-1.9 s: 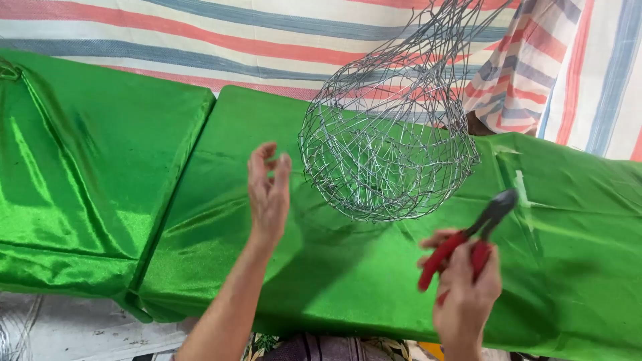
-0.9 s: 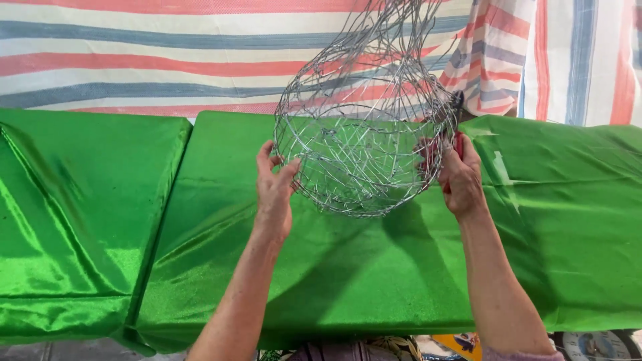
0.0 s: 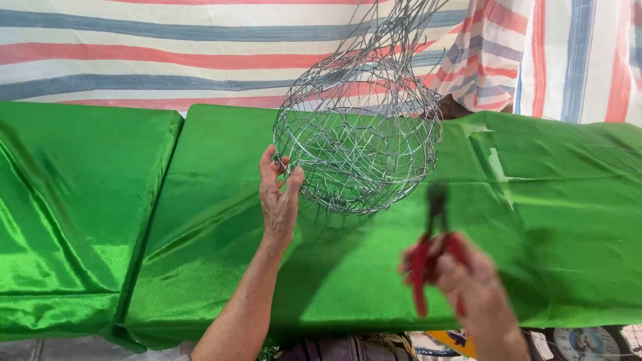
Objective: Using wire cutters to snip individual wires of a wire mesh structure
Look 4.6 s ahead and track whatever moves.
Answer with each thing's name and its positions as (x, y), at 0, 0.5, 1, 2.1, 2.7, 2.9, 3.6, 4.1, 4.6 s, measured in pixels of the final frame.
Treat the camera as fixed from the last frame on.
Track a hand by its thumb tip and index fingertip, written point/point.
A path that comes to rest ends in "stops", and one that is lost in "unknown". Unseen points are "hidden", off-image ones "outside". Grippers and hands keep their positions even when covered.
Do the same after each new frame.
red-handled wire cutters: (437, 246) (359, 258) (357, 251) (369, 235) (369, 268) (367, 273) (382, 267) (382, 246) (382, 245)
left hand: (296, 170)/(271, 146) (298, 171)/(280, 146) (301, 170)/(285, 149) (299, 172)/(281, 146) (300, 171)/(282, 146) (300, 171)/(282, 146) (300, 172)/(282, 148) (299, 172)/(283, 149) (330, 189)/(291, 153)
right hand: (440, 252)/(419, 253) (367, 267)/(352, 266) (367, 257)/(345, 255) (368, 241)/(360, 243) (368, 278)/(359, 276) (367, 283)/(356, 282) (389, 278)/(374, 274) (389, 257)/(372, 251) (388, 256)/(374, 253)

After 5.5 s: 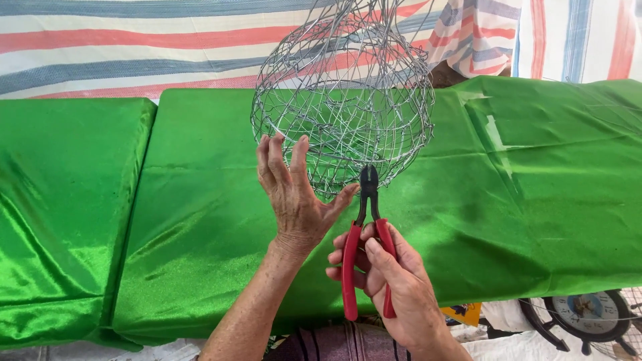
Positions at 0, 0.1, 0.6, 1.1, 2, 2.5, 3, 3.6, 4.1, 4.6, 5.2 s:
silver wire mesh basket: (344, 105) (343, 104) (343, 104) (344, 106) (343, 108) (342, 107) (344, 105) (344, 103) (344, 103) (344, 103) (349, 93)
red-handled wire cutters: (368, 231) (369, 230) (375, 232) (386, 236) (378, 239) (375, 251) (389, 252) (388, 258) (376, 254) (439, 169) (430, 145)
left hand: (355, 186)/(304, 141) (355, 186)/(304, 142) (352, 189)/(303, 144) (353, 188)/(304, 145) (351, 188)/(303, 146) (350, 188)/(302, 147) (351, 188)/(301, 144) (276, 179)/(257, 160) (252, 159)/(244, 145) (243, 80)/(250, 106) (248, 67)/(270, 94)
right hand: (371, 243)/(359, 239) (373, 242)/(359, 239) (382, 239)/(368, 240) (396, 241)/(370, 238) (379, 246)/(365, 248) (383, 260)/(370, 261) (391, 266)/(376, 260) (391, 272)/(380, 272) (379, 270)/(363, 266) (439, 174)/(432, 167) (429, 152)/(432, 146)

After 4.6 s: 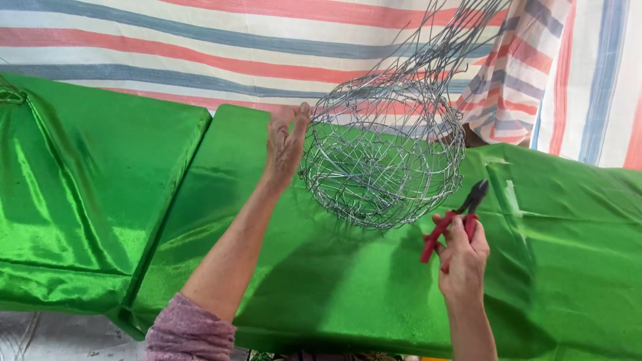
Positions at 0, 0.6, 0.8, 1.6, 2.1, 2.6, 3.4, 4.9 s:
silver wire mesh basket: (384, 140) (390, 136) (394, 132) (382, 135) (382, 133) (381, 134) stops
red-handled wire cutters: (458, 218) (453, 195) (459, 183) (499, 188) (378, 258) (371, 243) (376, 222) (379, 286)
left hand: (303, 109)/(300, 132) (314, 101)/(323, 125) (316, 113)/(324, 130) (327, 154)/(324, 157) (333, 174)/(321, 150) (327, 170)/(317, 166) (323, 174)/(318, 169) (326, 177)/(320, 163)
right hand: (459, 222)/(452, 216) (451, 201)/(454, 196) (454, 180)/(457, 175) (492, 199)/(492, 192) (388, 267)/(371, 265) (382, 247)/(360, 243) (390, 221)/(362, 217) (377, 299)/(369, 293)

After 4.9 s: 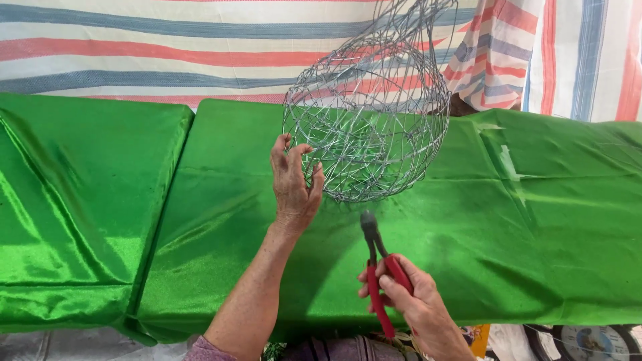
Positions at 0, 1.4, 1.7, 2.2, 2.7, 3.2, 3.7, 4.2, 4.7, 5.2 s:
silver wire mesh basket: (367, 115) (380, 114) (382, 107) (387, 105) (375, 110) (365, 120) (365, 125) (375, 130) stops
red-handled wire cutters: (381, 267) (403, 260) (403, 260) (401, 257) (401, 256) (401, 255) (406, 255) (401, 252) (395, 249) (394, 247)
left hand: (317, 163)/(310, 149) (360, 131)/(325, 103) (364, 107)/(330, 94) (358, 92)/(328, 86) (344, 96)/(314, 92) (330, 101)/(306, 101) (339, 103)/(293, 60) (344, 120)/(316, 83) (347, 132)/(318, 94) (349, 135)/(320, 99)
right hand: (381, 280)/(373, 275) (406, 268)/(396, 265) (405, 268)/(396, 266) (404, 265)/(396, 264) (402, 265)/(394, 263) (404, 268)/(393, 262) (414, 264)/(399, 260) (407, 260)/(394, 253) (398, 250)/(382, 244) (403, 244)/(384, 244)

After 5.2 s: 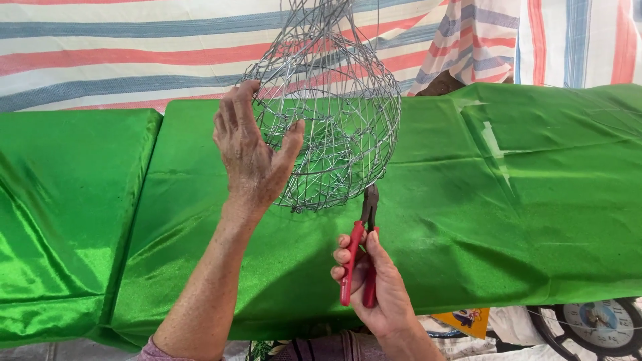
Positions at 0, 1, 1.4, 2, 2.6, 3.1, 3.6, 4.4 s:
red-handled wire cutters: (364, 236) (361, 263) (343, 273) (354, 262) (355, 261) (354, 260) (347, 253) (350, 259)
left hand: (298, 123)/(263, 88) (301, 115)/(251, 76) (306, 125)/(244, 76) (295, 121)/(244, 79) (286, 122)/(246, 78) (284, 124)/(245, 78) stops
right hand: (372, 232)/(355, 233) (363, 271)/(350, 271) (343, 282)/(333, 285) (354, 271)/(341, 270) (360, 271)/(347, 272) (360, 266)/(349, 271) (353, 259)/(342, 262) (356, 264)/(346, 268)

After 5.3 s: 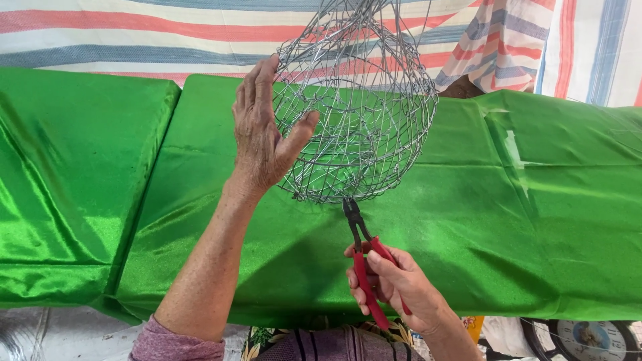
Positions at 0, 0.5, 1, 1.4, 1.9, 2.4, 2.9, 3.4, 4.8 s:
red-handled wire cutters: (366, 253) (365, 252) (369, 251) (366, 249) (369, 249) (381, 245) (388, 241) (386, 239) (401, 275)
left hand: (311, 113)/(276, 58) (319, 113)/(277, 60) (324, 107)/(290, 67) (322, 109)/(286, 66) (323, 109)/(288, 67) (323, 109)/(288, 67) (323, 109)/(289, 64) (322, 108)/(287, 64) (322, 113)/(280, 58)
right hand: (368, 256)/(345, 256) (388, 246)/(343, 249) (362, 260)/(352, 272) (353, 261)/(349, 269) (369, 256)/(343, 253) (388, 254)/(354, 252) (400, 243)/(363, 246) (387, 248)/(368, 251) (404, 289)/(386, 281)

